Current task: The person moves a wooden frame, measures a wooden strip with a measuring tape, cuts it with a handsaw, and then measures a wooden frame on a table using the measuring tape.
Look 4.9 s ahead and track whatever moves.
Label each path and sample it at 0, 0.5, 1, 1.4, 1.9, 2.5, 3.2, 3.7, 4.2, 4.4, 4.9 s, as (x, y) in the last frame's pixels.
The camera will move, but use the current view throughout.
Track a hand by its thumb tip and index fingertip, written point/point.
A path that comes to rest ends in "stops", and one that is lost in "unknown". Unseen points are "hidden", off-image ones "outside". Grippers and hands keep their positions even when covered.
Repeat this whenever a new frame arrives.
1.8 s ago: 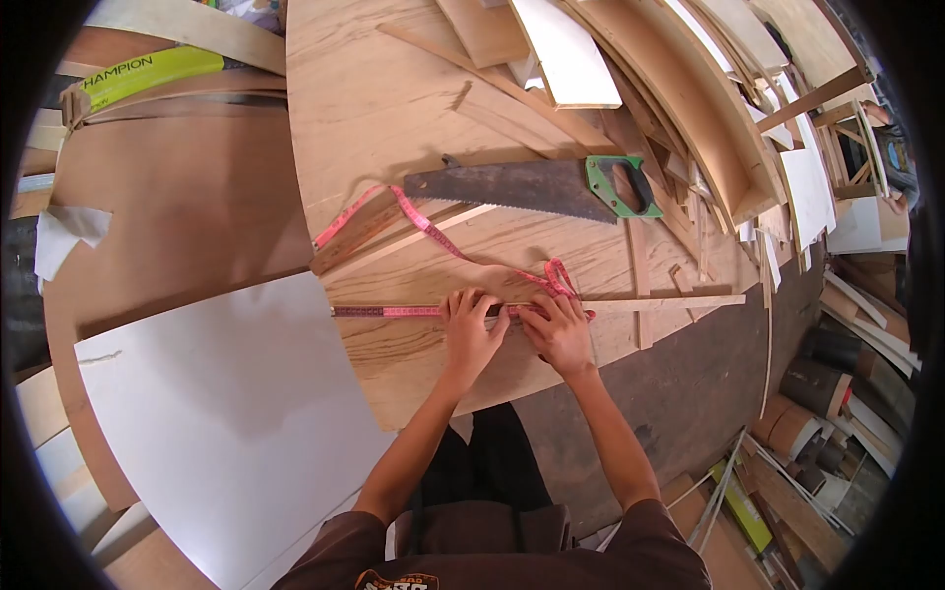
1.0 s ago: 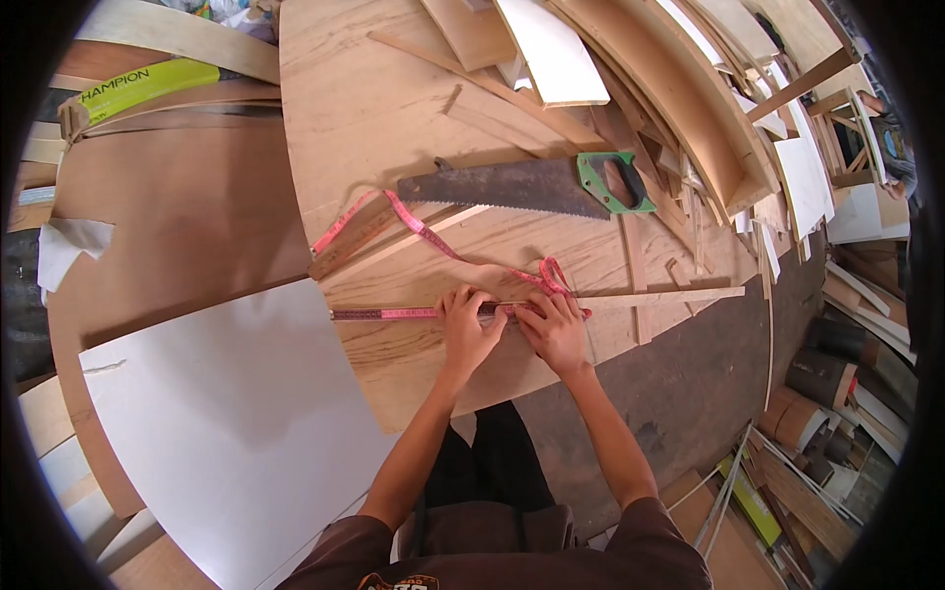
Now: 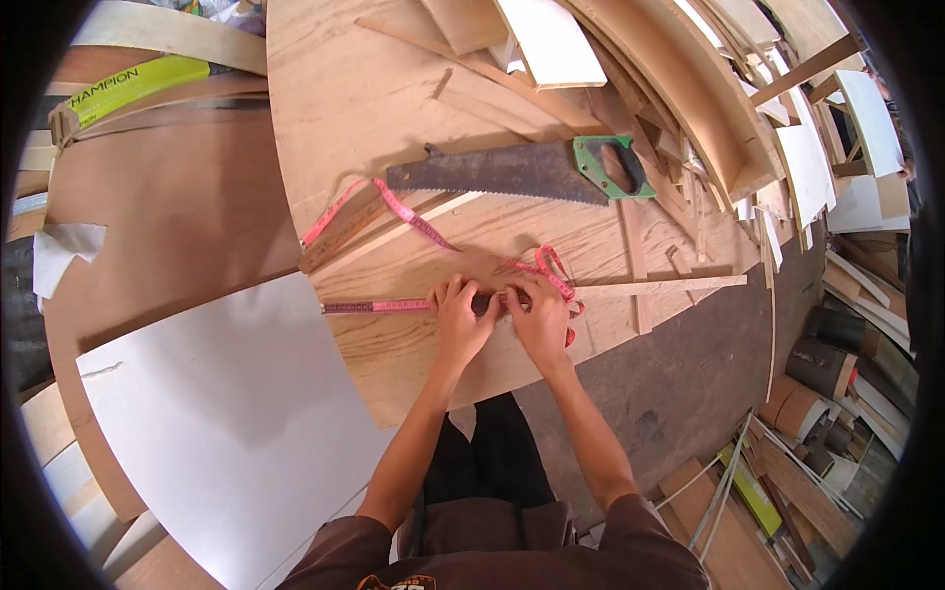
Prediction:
pink measuring tape: (511, 295) (505, 297) (507, 303) (532, 318) (503, 314) (504, 311) (502, 304) stops
right hand: (509, 293)/(511, 285) (509, 287)/(512, 279) (513, 313)/(514, 306) (503, 344)/(501, 329) (542, 317)/(547, 297) (505, 322)/(515, 313) (510, 313)/(519, 300) (507, 313)/(513, 303) (505, 316)/(507, 305) stops

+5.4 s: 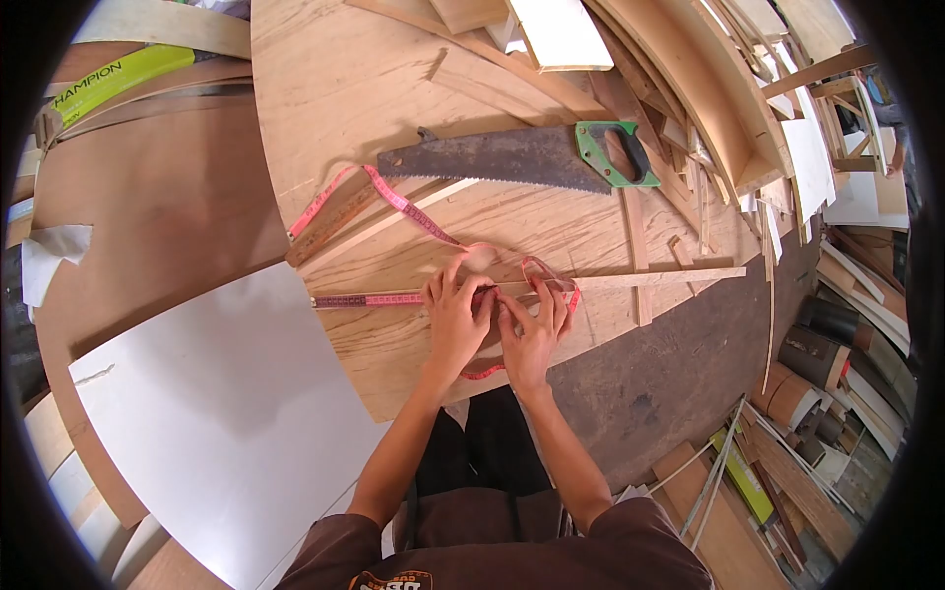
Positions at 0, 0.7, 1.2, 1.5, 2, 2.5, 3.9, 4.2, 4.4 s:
pink measuring tape: (495, 294) (493, 294) (494, 293) (494, 292) (499, 288) (548, 284) (561, 290) (551, 286) (553, 284)
handsaw with green handle: (532, 155) (532, 155) (532, 155) (532, 155) (532, 155) (522, 177) (512, 305) (512, 298) (511, 297)
left hand: (492, 293)/(487, 284) (488, 294)/(488, 287) (480, 301)/(491, 287) (473, 297)/(491, 281) (479, 308)/(494, 294) (481, 307)/(496, 296) (489, 306)/(493, 298) stops
right hand: (503, 311)/(505, 296) (503, 315)/(502, 299) (504, 317)/(500, 299) (504, 317)/(500, 299) (540, 276)/(546, 256) (585, 193)/(602, 177) (513, 405)/(532, 411) (516, 393)/(530, 400) (507, 394)/(523, 399)

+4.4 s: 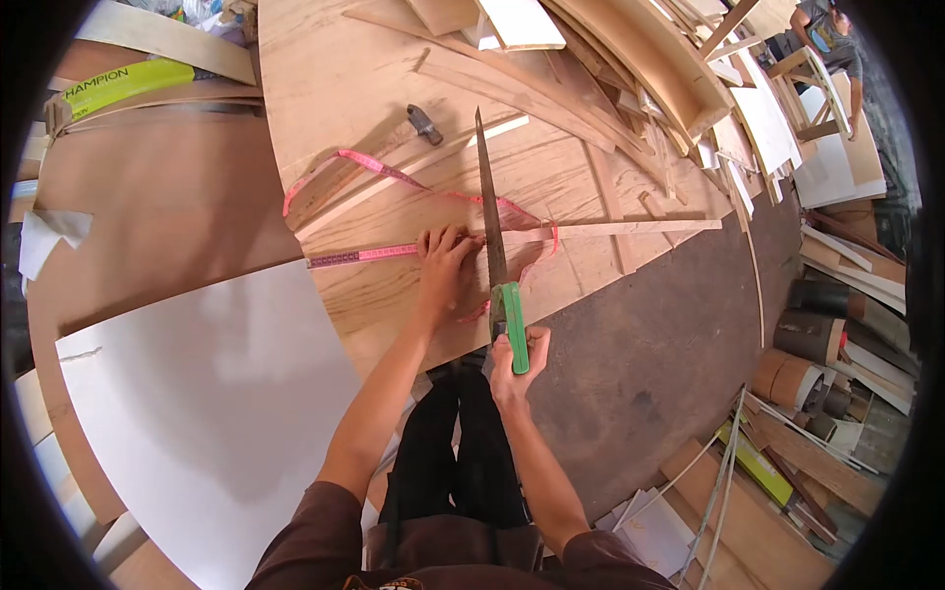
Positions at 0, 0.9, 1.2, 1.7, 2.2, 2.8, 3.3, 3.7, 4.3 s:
pink measuring tape: (534, 227) (519, 235) (520, 234) (521, 227) (512, 228) (508, 212) (511, 223) (513, 217) (512, 275)
handsaw with green handle: (496, 245) (496, 277) (496, 262) (492, 257) (496, 271) (494, 264) (549, 220) (556, 176) (548, 165)
left hand: (476, 251)/(480, 243) (472, 252)/(480, 242) (473, 251)/(480, 243) (474, 251)/(479, 242) (472, 252)/(479, 241) (474, 250)/(478, 244) (475, 249)/(475, 237) (484, 258)/(481, 252) (514, 283)/(510, 277)
right hand: (501, 337)/(518, 341) (503, 366)/(514, 378) (506, 357)/(517, 367) (500, 348)/(508, 356) (506, 364)/(513, 368) (502, 354)/(511, 362) (556, 319)/(566, 325) (566, 258)/(579, 243) (550, 264)/(561, 233)

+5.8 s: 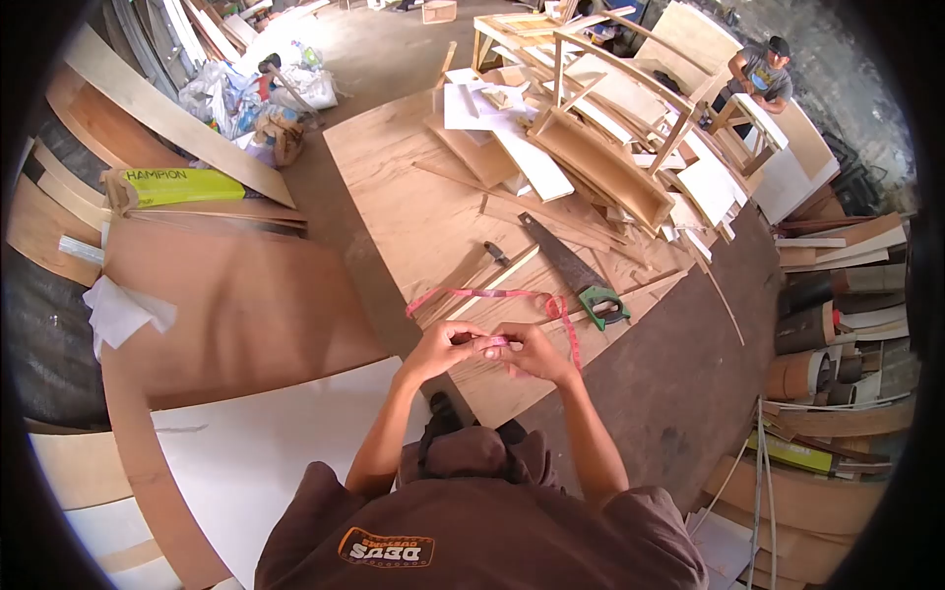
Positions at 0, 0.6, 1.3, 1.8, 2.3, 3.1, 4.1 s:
pink measuring tape: (496, 344) (504, 328) (557, 319) (519, 345) (496, 344) (529, 335) (526, 335)
left hand: (487, 343)/(487, 340) (445, 332)/(459, 332) (537, 347)/(540, 348) (472, 367)/(478, 377) (438, 360)/(437, 362) stops
right hand: (485, 358)/(487, 338) (540, 315)/(542, 314) (567, 311)/(569, 312) (526, 341)/(532, 336) (510, 339)/(518, 334) (554, 326)/(559, 320) (554, 325)/(554, 316)

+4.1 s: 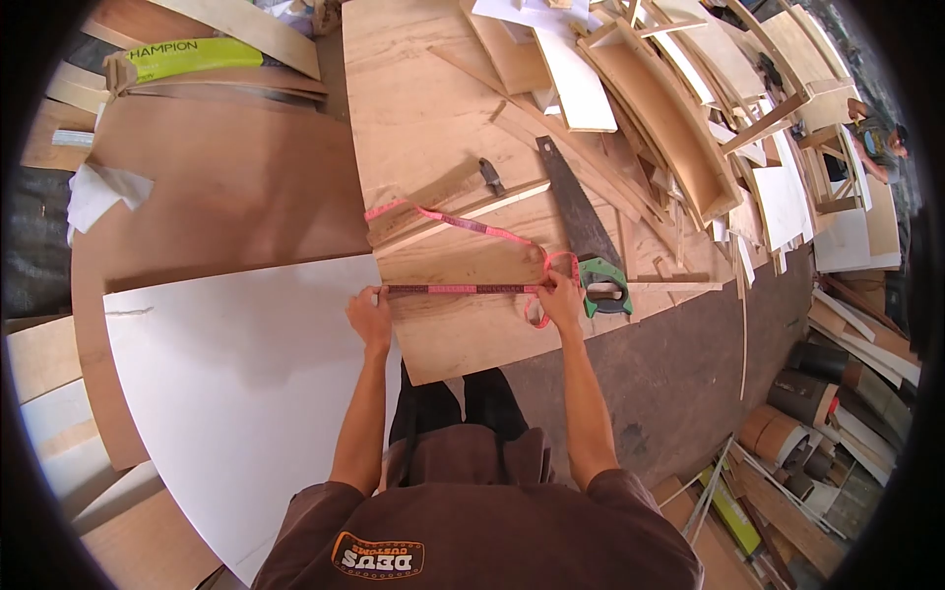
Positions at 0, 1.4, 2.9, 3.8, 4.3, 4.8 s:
pink measuring tape: (495, 289) (366, 205) (432, 160) (411, 7) outside outside
left hand: (384, 286)/(380, 291) (280, 220)/(280, 212) (427, 151)/(434, 148) (405, 4)/outside outside outside
right hand: (536, 287)/(541, 276) (437, 230)/(445, 224) (444, 168)/(451, 167) (429, 7)/(428, 13) outside outside

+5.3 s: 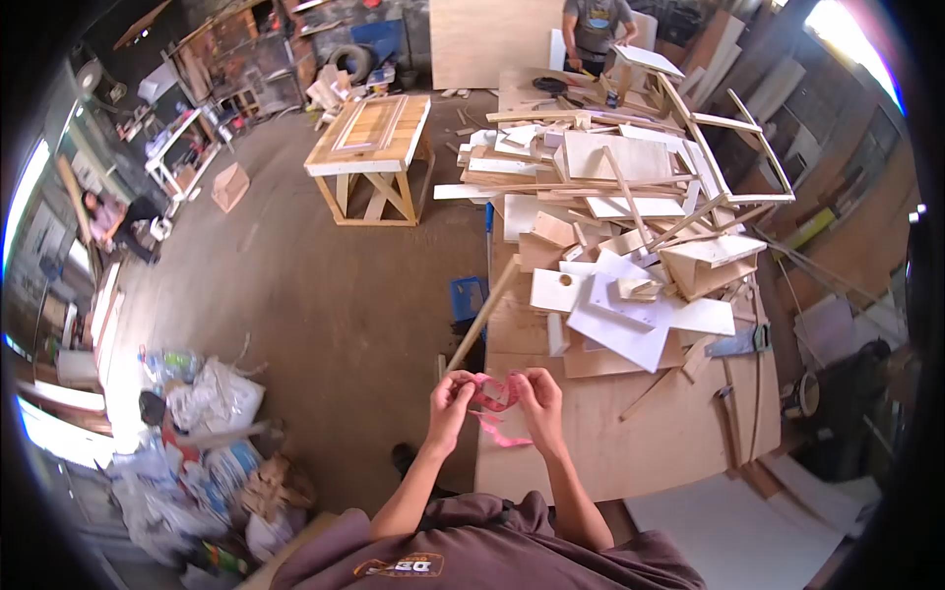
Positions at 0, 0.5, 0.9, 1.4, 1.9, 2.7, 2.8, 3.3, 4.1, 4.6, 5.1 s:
pink measuring tape: (493, 398) (341, 372) (296, 315) (320, 167) (336, 128) (342, 142) (342, 145) (340, 150) (357, 150) stops
left hand: (472, 383)/(474, 377) (326, 342)/(345, 347) (300, 301)/(313, 313) (303, 180)/(307, 183) (319, 137)/(318, 141) (343, 141)/(341, 141) (338, 146)/(335, 149) (328, 154)/(327, 158) stops
right hand: (517, 379)/(515, 380) (328, 347)/(330, 347) (298, 277)/(300, 279) (341, 144)/(345, 147) (358, 109)/(361, 111) (343, 142)/(346, 140) (345, 144)/(347, 144) (336, 145)/(337, 147) stops

